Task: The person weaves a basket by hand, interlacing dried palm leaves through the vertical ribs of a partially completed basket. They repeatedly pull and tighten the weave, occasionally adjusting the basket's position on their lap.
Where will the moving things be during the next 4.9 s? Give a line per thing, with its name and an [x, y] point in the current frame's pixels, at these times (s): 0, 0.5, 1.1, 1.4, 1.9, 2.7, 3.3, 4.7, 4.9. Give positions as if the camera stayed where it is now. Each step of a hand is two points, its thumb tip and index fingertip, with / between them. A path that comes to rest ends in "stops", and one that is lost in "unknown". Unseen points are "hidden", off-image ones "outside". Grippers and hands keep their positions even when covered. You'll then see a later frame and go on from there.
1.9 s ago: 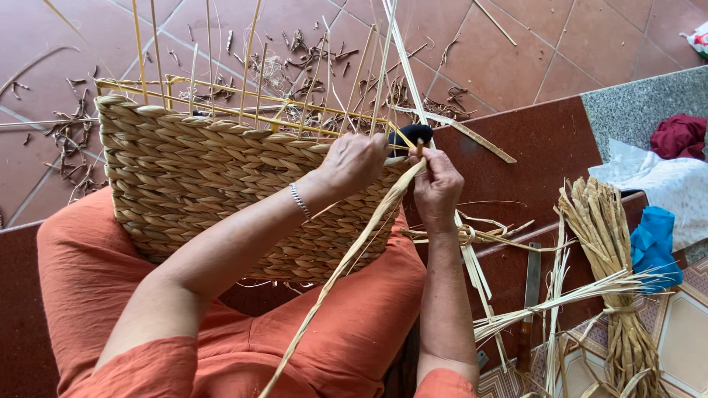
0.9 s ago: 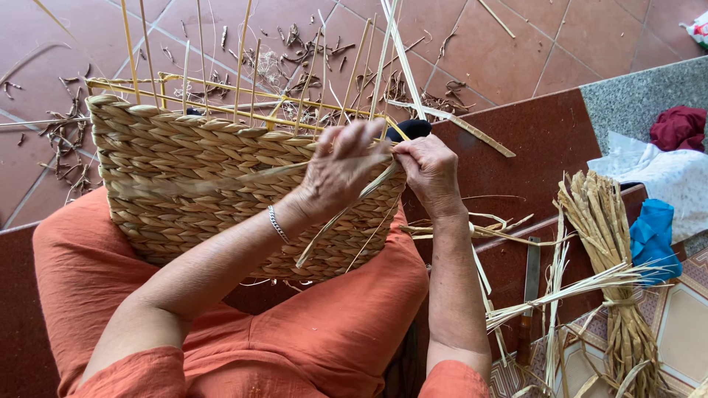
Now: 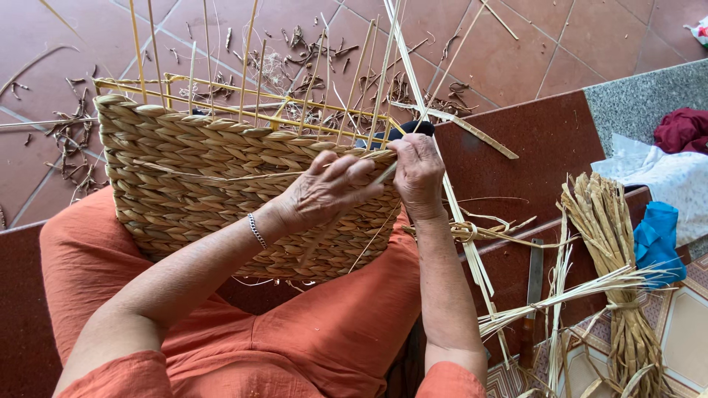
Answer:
woven basket with yellow wire frame: [249, 188] [259, 192] [275, 191] [279, 192] [303, 180] [340, 178] [347, 182] [351, 185] [356, 184]
small knotted bundle of dried leaves: [465, 230] [465, 230] [465, 230] [465, 230] [499, 232] [552, 228] [593, 227] stops
thin dried leaf strand: [243, 177] [250, 184] [339, 237] [351, 222] [372, 209] [372, 209] [393, 215] hidden hidden
long thick dried leaf strand: hidden hidden hidden hidden hidden [450, 214] [278, 195] [419, 263] [386, 133]
left hand: [349, 203]/[375, 181] [390, 149]/[391, 122] [396, 171]/[400, 158] [353, 152]/[352, 147] [354, 143]/[346, 139] [438, 204]/[448, 192] [202, 34]/[211, 29] [442, 198]/[465, 181] [435, 138]/[444, 129]
right hand: [396, 142]/[396, 138] [410, 153]/[407, 146] [411, 149]/[411, 148] [416, 143]/[420, 145] [507, 220]/[506, 233] [439, 220]/[440, 211] [481, 143]/[484, 130] [474, 140]/[470, 134] [477, 154]/[475, 138]

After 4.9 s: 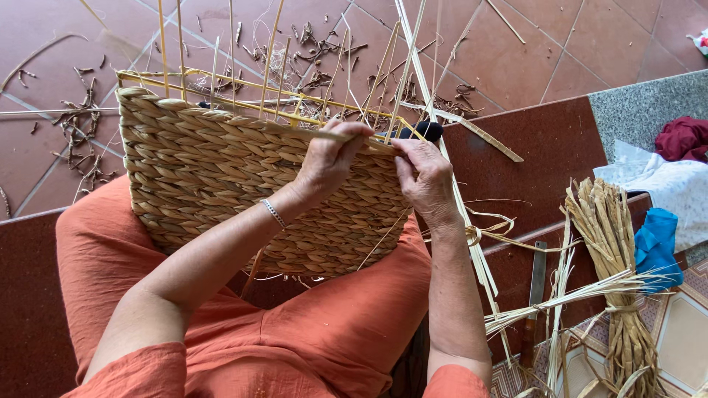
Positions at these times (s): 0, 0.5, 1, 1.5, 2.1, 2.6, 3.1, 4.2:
woven basket with yellow wire frame: [265, 182] [269, 183] [271, 185] [272, 184] [279, 185] stops
long thick dried leaf strand: [310, 133] [291, 227] [321, 227] [320, 230] [244, 163] [260, 125] [223, 117] [200, 133]
left hand: [363, 139]/[370, 131] [387, 128]/[387, 126] [340, 147]/[364, 124] [329, 155]/[330, 150] [316, 142]/[319, 129] [377, 123]/[376, 125] [356, 144]/[370, 148] [327, 160]/[331, 142]
right hand: [398, 157]/[394, 141] [401, 141]/[400, 139] [394, 148]/[394, 147] [398, 138]/[402, 143] [390, 160]/[388, 141] [397, 138]/[395, 135] [382, 135]/[384, 136] [378, 139]/[372, 131]

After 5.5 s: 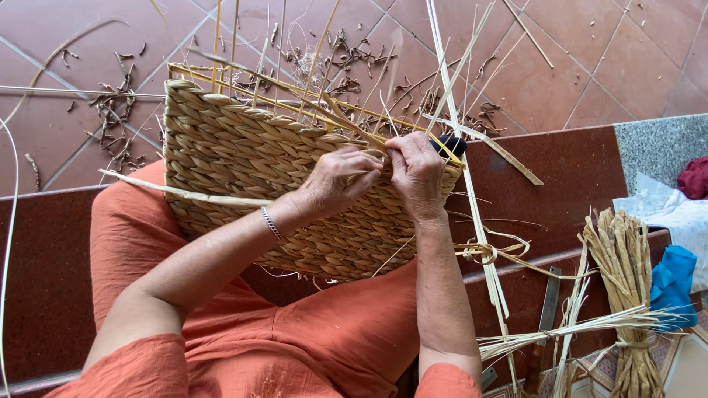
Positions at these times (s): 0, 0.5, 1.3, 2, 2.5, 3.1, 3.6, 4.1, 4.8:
long thick dried leaf strand: [238, 201] [223, 198] [216, 133] [385, 51] [304, 51] [279, 146] [200, 111] [231, 114] [234, 153]
left hand: [374, 172]/[378, 165] [333, 160]/[338, 151] [332, 152]/[334, 143] [369, 127]/[366, 132] [336, 126]/[350, 110] [305, 188]/[303, 183] [263, 142]/[271, 127] [333, 142]/[336, 131] [351, 133]/[351, 140]
right hand: [389, 145]/[390, 144] [391, 143]/[395, 143] [381, 157]/[378, 144] [388, 143]/[391, 141] [375, 147]/[377, 145] [381, 141]/[383, 143] [377, 138]/[391, 129] [370, 149]/[368, 142] [372, 137]/[373, 132]

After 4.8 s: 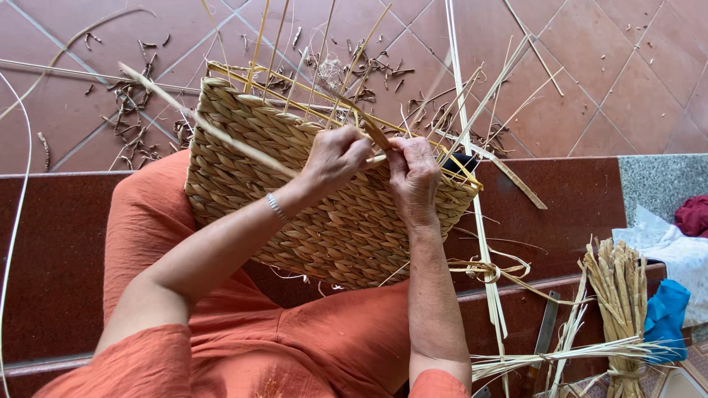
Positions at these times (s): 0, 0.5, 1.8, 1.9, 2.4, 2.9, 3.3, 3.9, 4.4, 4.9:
woven basket with yellow wire frame: [321, 190] [322, 191] [339, 220] stops
small knotted bundle of dried leaves: [487, 271] [487, 271] [519, 308] [539, 317] [499, 319] [470, 296] [467, 286] [460, 293] [459, 308] [494, 320]
long thick dried leaf strand: [249, 151] [237, 164] [281, 188] stops
long split dried leaf strand: hidden hidden hidden hidden hidden hidden hidden [372, 275] [350, 277] [297, 246]
left hand: [367, 143]/[366, 149] [337, 150]/[341, 137] [300, 183]/[307, 184] [334, 202]/[338, 206] [404, 305]/[410, 282] [382, 273]/[383, 264] [366, 259]/[372, 253] [342, 254]/[346, 256] [328, 255]/[340, 254] [131, 184]/[153, 198]
right hand: [388, 148]/[389, 144] [376, 147]/[385, 149] [497, 289]/[504, 300] [526, 301]/[528, 306] [414, 289]/[418, 281] [371, 269]/[370, 267] [404, 274]/[406, 266] [401, 276]/[402, 270] [371, 282]/[370, 277] [490, 315]/[487, 307]

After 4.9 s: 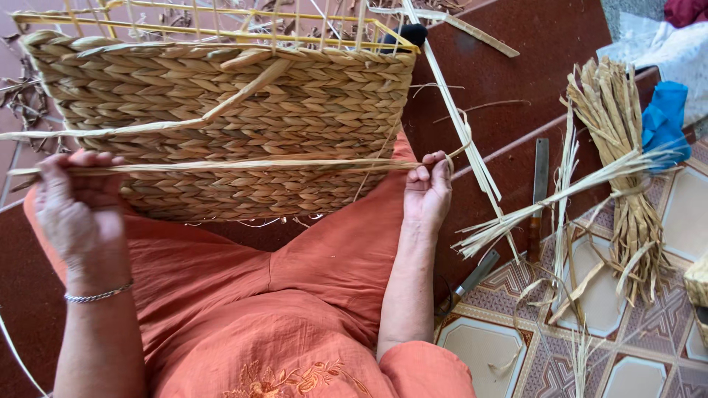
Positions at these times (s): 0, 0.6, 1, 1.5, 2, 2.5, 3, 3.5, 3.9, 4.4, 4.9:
woven basket with yellow wire frame: [227, 127] [227, 127] [227, 127] [227, 127] [227, 127] [227, 127] [237, 138] [244, 139] stops
small knotted bundle of dried leaves: [437, 161] [405, 159] [382, 158] [393, 162] [404, 167] stops
long thick dried leaf strand: [171, 125] [171, 125] [171, 125] [171, 125] [171, 125] [175, 136] [183, 153] [179, 159] [191, 158] [164, 162] [145, 87]
long split dried leaf strand: [232, 166] [268, 225] [295, 177] [308, 168] [128, 131] [96, 116] [115, 112] [113, 98] [117, 102] [133, 106] [161, 105]
left hand: [41, 167]/[71, 173] [228, 167]/[236, 155] [287, 171]/[296, 166] [290, 187]/[298, 183] [43, 141]/[47, 155] [274, 118]/[265, 102] [273, 74]/[262, 66] [306, 87]/[294, 74] [309, 88]/[291, 79] [227, 140]/[224, 135] [76, 72]/[73, 65]
right hand: [445, 162]/[440, 156] [365, 161]/[363, 152] [304, 166]/[304, 140] [339, 140]/[336, 141] [334, 109]/[330, 106] [279, 104]/[283, 101] [298, 78]/[307, 67] [304, 94]/[304, 91] [308, 68]/[315, 64] [299, 69]/[289, 63] [288, 89]/[283, 82]

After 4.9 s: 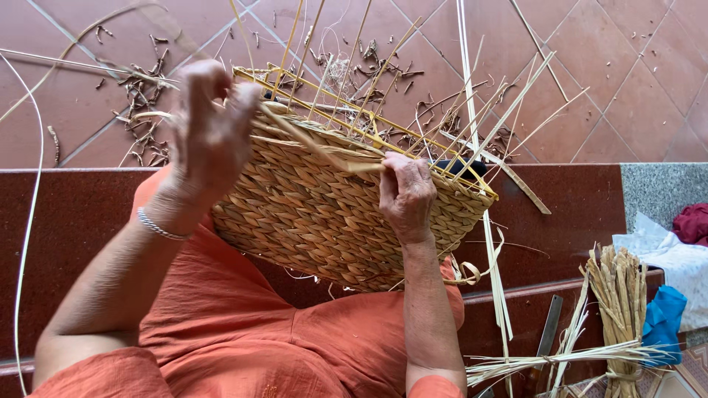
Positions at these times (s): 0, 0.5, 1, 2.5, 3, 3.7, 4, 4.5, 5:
long thick dried leaf strand: [271, 114] [360, 207] [361, 189] [394, 148] [384, 144] [363, 130] [372, 129] [358, 123] [352, 122]
long split dried leaf strand: [282, 135] [255, 128] [250, 127] [229, 122] [238, 125] [299, 141] stops
left hand: [252, 92]/[255, 87] [374, 182]/[386, 161] [396, 120]/[392, 122] [355, 125]/[351, 122] [361, 105]/[355, 98] [345, 109]/[345, 110] [347, 126]/[348, 128] [337, 119]/[340, 120] [326, 121]/[329, 115]
right hand: [384, 166]/[385, 161] [382, 173]/[386, 167] [366, 178]/[382, 179] [408, 170]/[415, 156] [405, 157]/[408, 176] [373, 145]/[388, 141] [390, 161]/[404, 144] [403, 163]/[398, 151] [390, 197]/[385, 193]

